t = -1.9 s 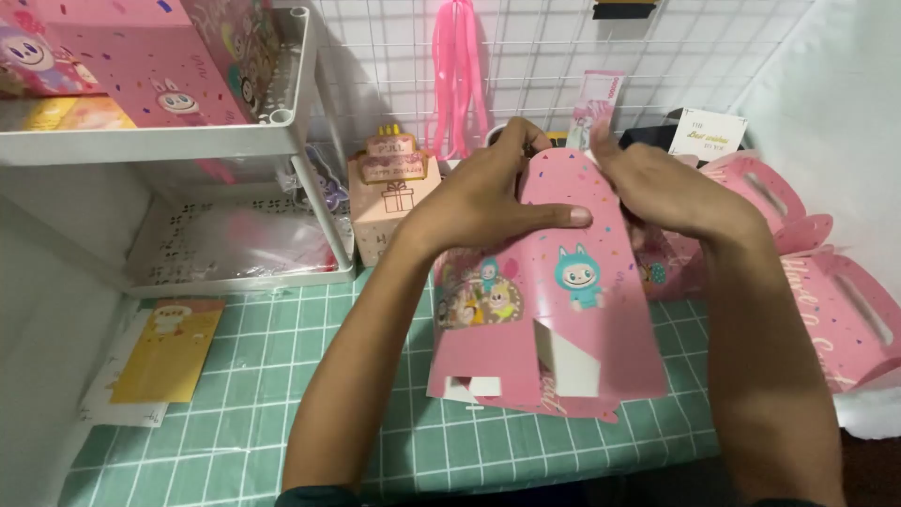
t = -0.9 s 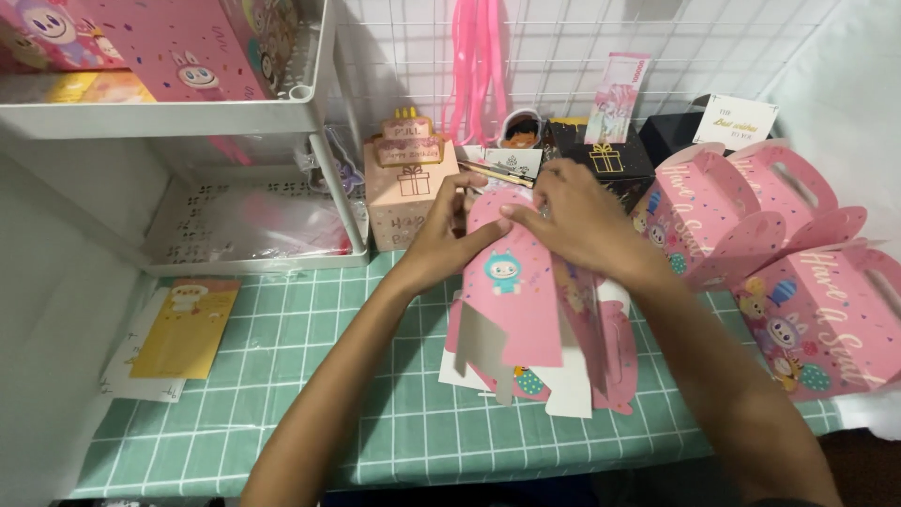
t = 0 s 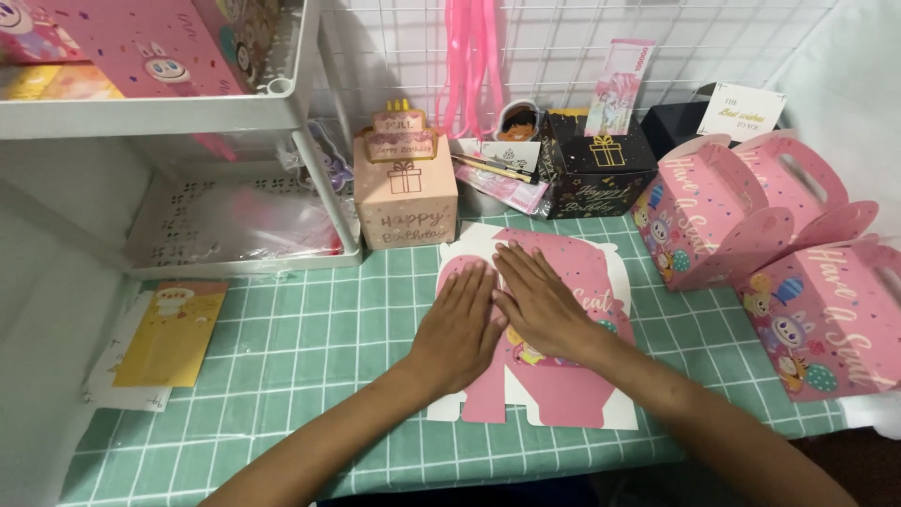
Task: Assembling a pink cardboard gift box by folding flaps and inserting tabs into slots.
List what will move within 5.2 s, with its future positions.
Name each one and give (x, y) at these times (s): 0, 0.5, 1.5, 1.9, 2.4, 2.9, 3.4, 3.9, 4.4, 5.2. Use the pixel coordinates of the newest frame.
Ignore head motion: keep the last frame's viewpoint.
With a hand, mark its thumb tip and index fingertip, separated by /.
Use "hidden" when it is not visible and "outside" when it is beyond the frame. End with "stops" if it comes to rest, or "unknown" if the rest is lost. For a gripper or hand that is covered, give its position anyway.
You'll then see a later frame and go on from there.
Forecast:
left hand: (505, 318)/(492, 273) (509, 322)/(474, 272) (444, 329)/(458, 326) (468, 342)/(458, 319) (470, 342)/(457, 320) (514, 310)/(507, 276) (517, 314)/(500, 272) (514, 313)/(498, 273) (512, 313)/(497, 274) (513, 308)/(482, 270)
right hand: (493, 296)/(494, 262) (551, 316)/(555, 268) (585, 308)/(569, 303) (466, 317)/(443, 280) (466, 301)/(439, 276) (513, 335)/(510, 288) (567, 283)/(572, 238) (565, 307)/(566, 259) (545, 324)/(551, 290) (558, 277)/(586, 253)

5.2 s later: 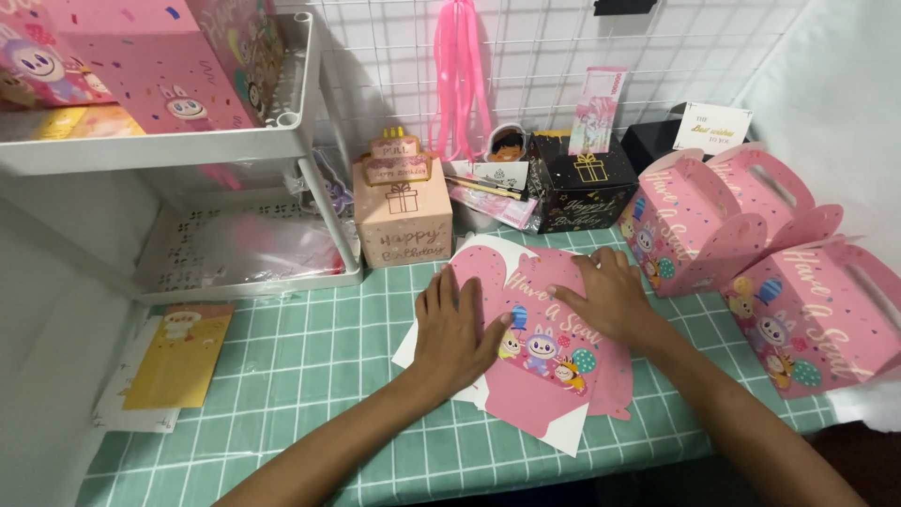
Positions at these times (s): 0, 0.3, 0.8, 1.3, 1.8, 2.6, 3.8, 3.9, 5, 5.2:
pink cardboard gift box: (517, 335) (531, 342) (538, 332) (525, 317) (554, 325) (510, 247) (525, 253) (525, 254) (531, 225) (535, 227)
left hand: (508, 315)/(477, 282) (507, 316)/(482, 272) (485, 266)/(485, 252) (467, 252)/(470, 230) (476, 191)/(517, 224) (487, 187)/(504, 193) (472, 158)/(469, 188) (474, 157)/(471, 188) (505, 129)/(488, 82) (508, 191)/(521, 188)
right hand: (549, 286)/(576, 263) (552, 293)/(567, 279) (569, 276)/(576, 252) (519, 404)/(509, 316) (558, 283)/(544, 255) (535, 198)/(532, 177) (507, 334)/(527, 262) (508, 328)/(528, 272) (525, 260)/(554, 274) (547, 178)/(560, 168)

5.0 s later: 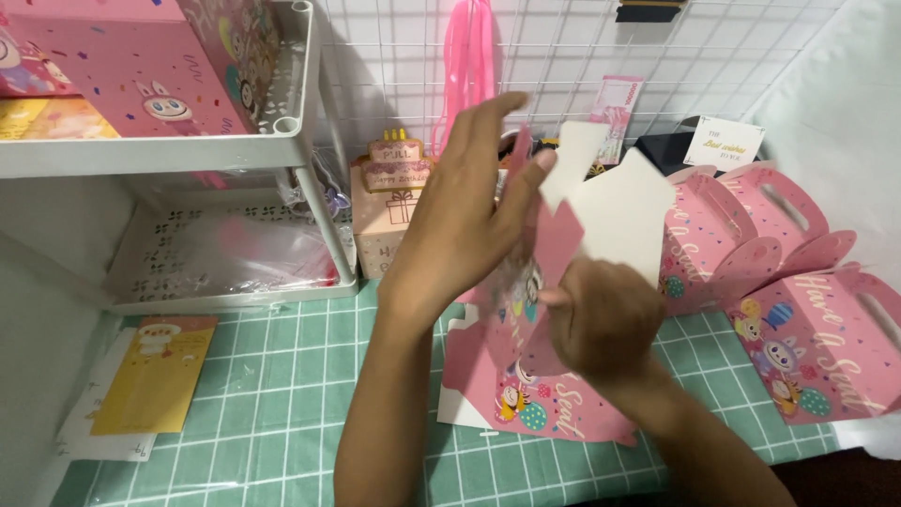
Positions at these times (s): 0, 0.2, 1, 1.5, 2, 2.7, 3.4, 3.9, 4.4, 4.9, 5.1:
pink cardboard gift box: (563, 261) (566, 262) (533, 214) (531, 216) (521, 215) (564, 228) (575, 224) (580, 229) (563, 236) stops
left hand: (545, 157)/(523, 100) (545, 226)/(559, 223) (503, 205)/(493, 207) (505, 194)/(479, 207) (496, 191)/(474, 199) (515, 150)/(469, 65) (530, 144)/(500, 151) (548, 199)/(523, 127) (523, 213)/(521, 144) (541, 218)/(536, 141) (543, 216)/(538, 142)
right hand: (554, 298)/(579, 309) (576, 204)/(592, 194) (552, 203)/(557, 219) (536, 204)/(545, 214) (529, 205)/(540, 213) (617, 194)/(601, 198) (675, 195)/(686, 160) (637, 166)/(636, 132) (606, 220)/(610, 143) (600, 236)/(604, 149) (601, 235)/(603, 154)

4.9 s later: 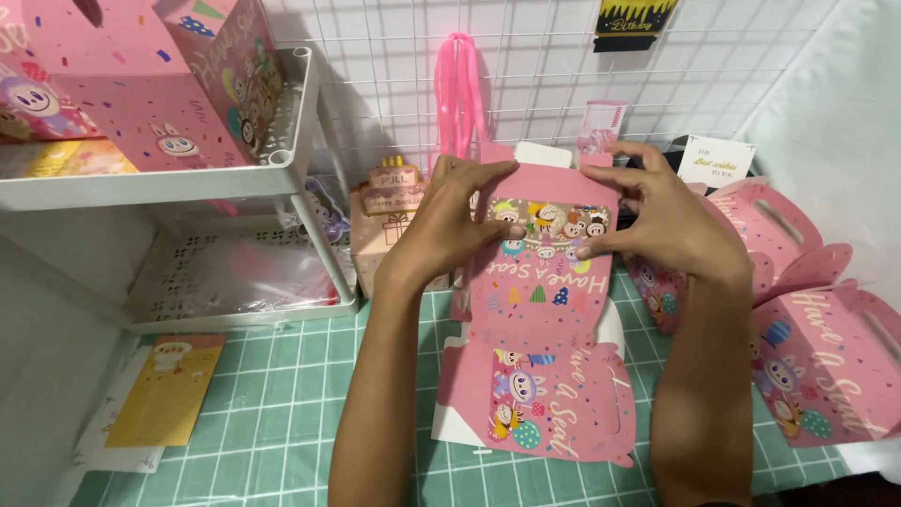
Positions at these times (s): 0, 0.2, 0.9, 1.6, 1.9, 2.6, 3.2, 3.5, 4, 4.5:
left hand: (521, 236)/(515, 165) (524, 235)/(518, 166) (504, 252)/(508, 203) (499, 250)/(507, 236) (518, 243)/(514, 245) (510, 237)/(521, 228) (490, 232)/(482, 244) (504, 232)/(501, 249) (510, 185)/(519, 140) (508, 186)/(497, 156)
right hand: (579, 253)/(582, 171) (581, 252)/(582, 175) (574, 249)/(574, 193) (571, 257)/(570, 229) (573, 250)/(579, 250) (572, 233)/(567, 239) (571, 236)/(565, 243) (557, 241)/(555, 243) (587, 234)/(574, 242) (594, 236)/(576, 236)

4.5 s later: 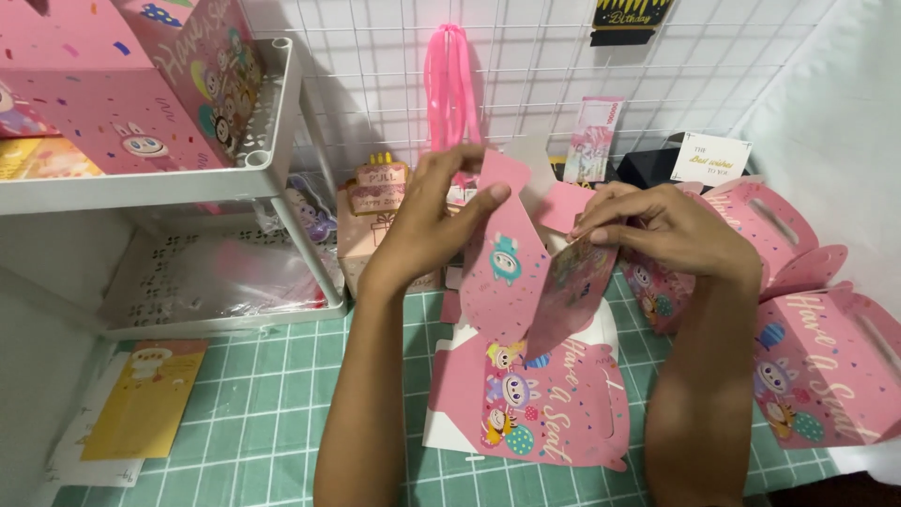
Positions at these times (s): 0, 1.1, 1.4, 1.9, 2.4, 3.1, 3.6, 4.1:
pink cardboard gift box: (532, 261) (526, 270) (532, 259) (534, 265) (537, 240) (540, 265) (524, 271) (520, 268)
left hand: (502, 189)/(490, 155) (522, 181)/(486, 240) (538, 235)/(506, 114) (525, 244)/(525, 164) (562, 310)/(528, 146) (545, 309)/(517, 157) (533, 270)/(497, 255) (497, 265)/(489, 271)
right hand: (591, 240)/(572, 239) (544, 278)/(542, 201) (544, 265)/(547, 191) (552, 264)/(547, 187) (549, 231)/(566, 152) (539, 236)/(536, 211) (531, 248)/(591, 273) (525, 273)/(522, 288)

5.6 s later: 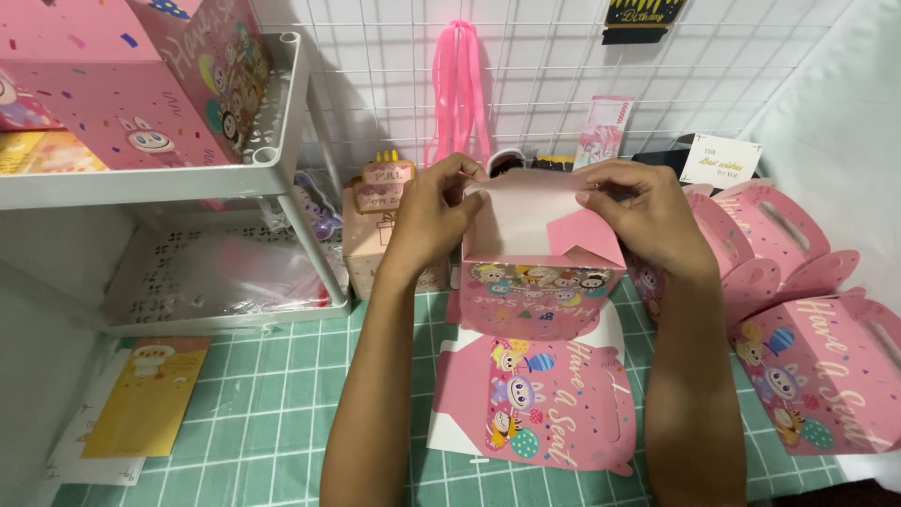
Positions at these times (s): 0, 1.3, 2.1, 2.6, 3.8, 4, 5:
pink cardboard gift box: (541, 261) (540, 269) (540, 266) (508, 334) (495, 319) stops
left hand: (480, 199)/(482, 185) (474, 186)/(490, 192) (543, 228)/(528, 180) (557, 326)/(565, 304) (454, 332)/(462, 324) (421, 346)/(429, 341) (436, 368)/(445, 364)
right hand: (582, 194)/(577, 188) (591, 212)/(589, 220) (594, 228)/(584, 189) (564, 333)/(558, 319) (577, 335)/(541, 311) (553, 345)/(536, 329) (549, 361)/(521, 313)

